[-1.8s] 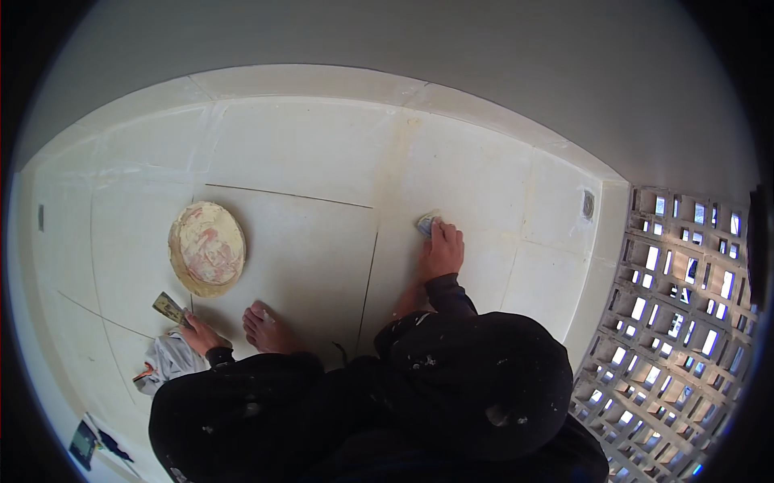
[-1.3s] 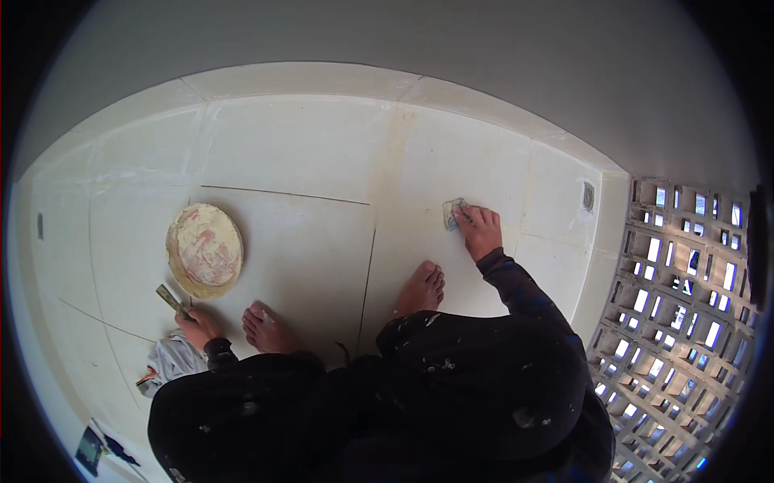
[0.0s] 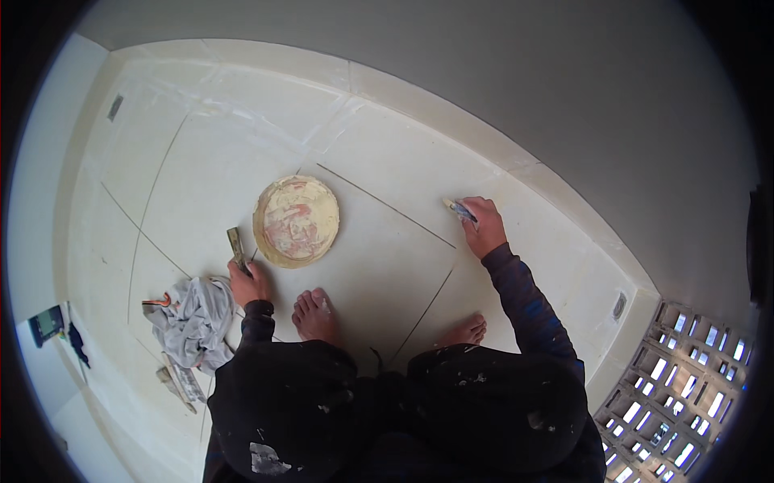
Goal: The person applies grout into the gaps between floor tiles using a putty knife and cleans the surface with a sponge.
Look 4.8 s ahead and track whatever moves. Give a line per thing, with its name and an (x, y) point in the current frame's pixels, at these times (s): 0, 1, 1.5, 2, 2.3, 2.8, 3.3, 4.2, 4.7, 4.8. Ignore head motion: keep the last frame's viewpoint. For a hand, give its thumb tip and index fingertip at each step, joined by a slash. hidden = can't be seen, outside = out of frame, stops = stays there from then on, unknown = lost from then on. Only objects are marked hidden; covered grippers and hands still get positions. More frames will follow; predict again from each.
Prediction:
round grout bowl: (296, 221) (274, 247) (273, 251) (267, 253) (268, 250) (271, 251) (271, 254) (189, 298) stops
small blue grout spreader: (460, 210) (454, 241) (467, 250) (477, 263) (398, 198) (417, 209) (372, 191) (422, 217) (343, 180) (369, 199)
metal putty knife: (237, 249) (233, 277) (232, 281) (225, 282) (227, 279) (233, 281) (233, 285) (174, 338) stops
left hand: (248, 265)/(236, 263) (249, 283)/(249, 282) (245, 286)/(248, 286) (242, 288)/(246, 290) (244, 284)/(245, 285) (245, 286)/(245, 284) (248, 289)/(248, 286) (187, 335)/(188, 334) (186, 337)/(196, 339) (189, 334)/(198, 335)
right hand: (461, 221)/(454, 207) (470, 238)/(454, 235) (478, 252)/(465, 247) (492, 265)/(476, 259) (421, 198)/(403, 192) (429, 204)/(411, 197) (385, 196)/(369, 188) (439, 207)/(418, 207) (358, 182)/(341, 178) (384, 195)/(367, 191)

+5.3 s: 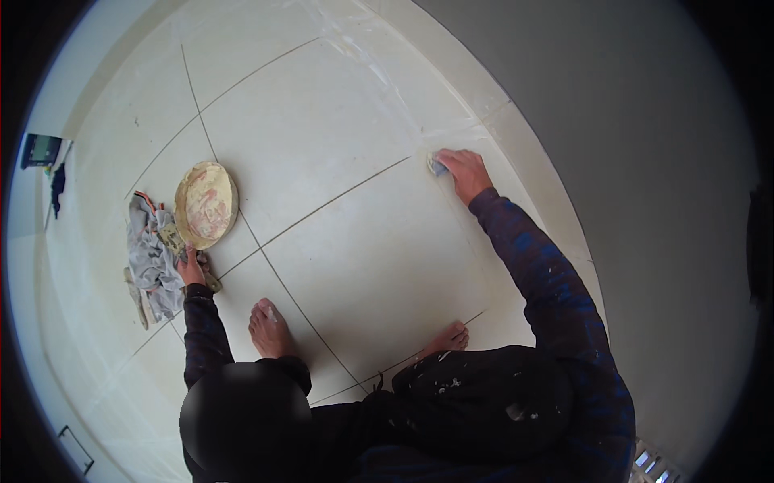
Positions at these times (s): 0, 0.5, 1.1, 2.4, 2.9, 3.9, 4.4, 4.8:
round grout bowl: (206, 206) (215, 206) stops
small blue grout spreader: (437, 164) (458, 194) (359, 191) (396, 187) (397, 167) (331, 210) (344, 185) (365, 179)
right hand: (459, 170)/(444, 159) (460, 205)/(458, 190) (364, 204)/(361, 193) (400, 201)/(402, 185) (403, 182)/(403, 165) (341, 225)/(327, 209) (362, 189)/(343, 182) (374, 188)/(372, 177)

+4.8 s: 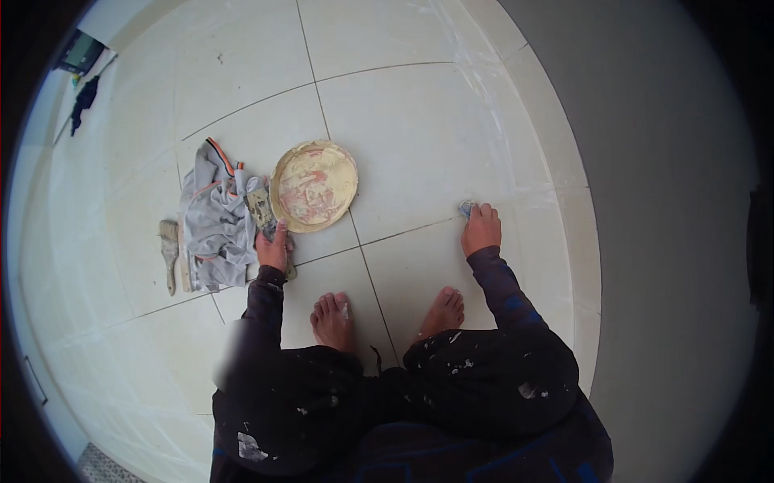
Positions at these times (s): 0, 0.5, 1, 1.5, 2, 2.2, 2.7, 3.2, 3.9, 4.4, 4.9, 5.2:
round grout bowl: (313, 186) (338, 198) (341, 192) (356, 200) (312, 198) (311, 203) (308, 202) (300, 216) (298, 217) (301, 215) (307, 214) (316, 210)
small blue grout spreader: (467, 210) (377, 184) (367, 192) (348, 221) (455, 220) (437, 224) (364, 243) (471, 199) (450, 211) (473, 177) (389, 224) (401, 226)
metal putty knife: (261, 210) (294, 219) (285, 212) (299, 216) (258, 221) (256, 222) (249, 223) (246, 229) (243, 225) (245, 222) (255, 220) (262, 223)
left hand: (285, 219)/(283, 222) (306, 232)/(293, 224) (304, 224)/(298, 219) (308, 229)/(301, 226) (273, 229)/(265, 224) (273, 232)/(265, 226) (267, 230)/(257, 222) (261, 234)/(258, 231) (250, 235)/(262, 229) (251, 233)/(264, 228) (263, 229)/(272, 233) (274, 224)/(274, 226)
right hand: (473, 221)/(473, 210) (392, 193)/(384, 182) (383, 203)/(381, 201) (349, 234)/(349, 227) (458, 230)/(460, 213) (441, 238)/(442, 220) (374, 254)/(370, 240) (472, 210)/(473, 197) (459, 223)/(456, 203) (485, 188)/(480, 173) (405, 236)/(403, 222) (410, 232)/(399, 221)

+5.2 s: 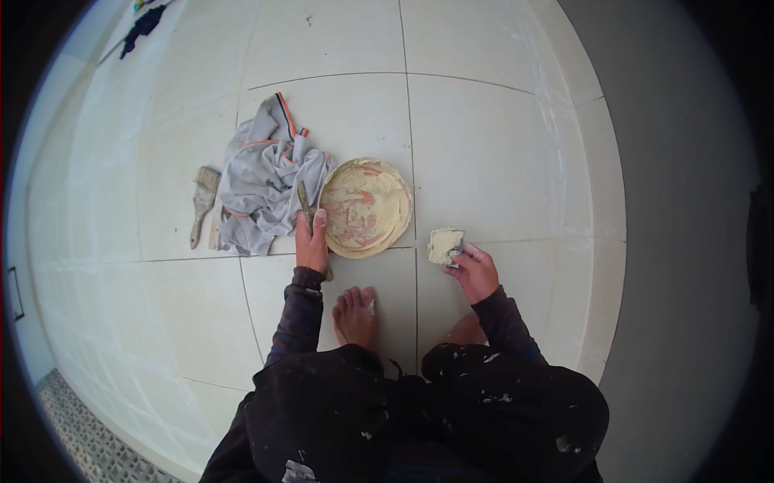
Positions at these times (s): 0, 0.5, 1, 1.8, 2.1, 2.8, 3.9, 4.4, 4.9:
round grout bowl: (365, 208) (382, 208) (387, 208) (307, 206) (305, 212) (302, 206) (308, 207) (309, 196) (304, 203)
small blue grout spreader: (445, 248) (410, 186) (395, 237) (425, 84) (415, 95) (409, 227) (418, 198) (423, 317) (420, 285)
metal putty knife: (305, 204) (348, 200) (340, 206) (241, 211) (240, 217) (238, 214) (243, 213) (244, 204) (240, 209)
left hand: (318, 210)/(315, 211) (365, 217)/(348, 197) (359, 217)/(346, 201) (256, 214)/(259, 213) (255, 219)/(262, 214) (259, 212)/(265, 210) (258, 214)/(264, 213) (262, 203)/(267, 205) (257, 210)/(262, 208)
right hand: (453, 256)/(445, 242) (428, 200)/(418, 182) (416, 236)/(405, 224) (437, 89)/(426, 78) (431, 98)/(416, 90) (420, 239)/(412, 227) (427, 214)/(419, 196) (440, 313)/(426, 302) (436, 292)/(424, 278)

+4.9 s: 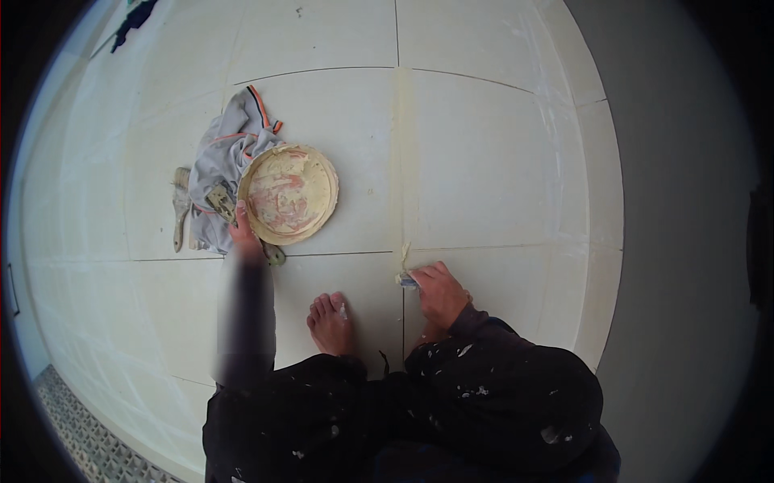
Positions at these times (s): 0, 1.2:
round grout bowl: (288, 194) (281, 214)
small blue grout spreader: (408, 280) (394, 67)
left hand: (239, 203)/(245, 201) (230, 220)/(243, 206)
right hand: (425, 287)/(412, 273) (405, 80)/(406, 78)

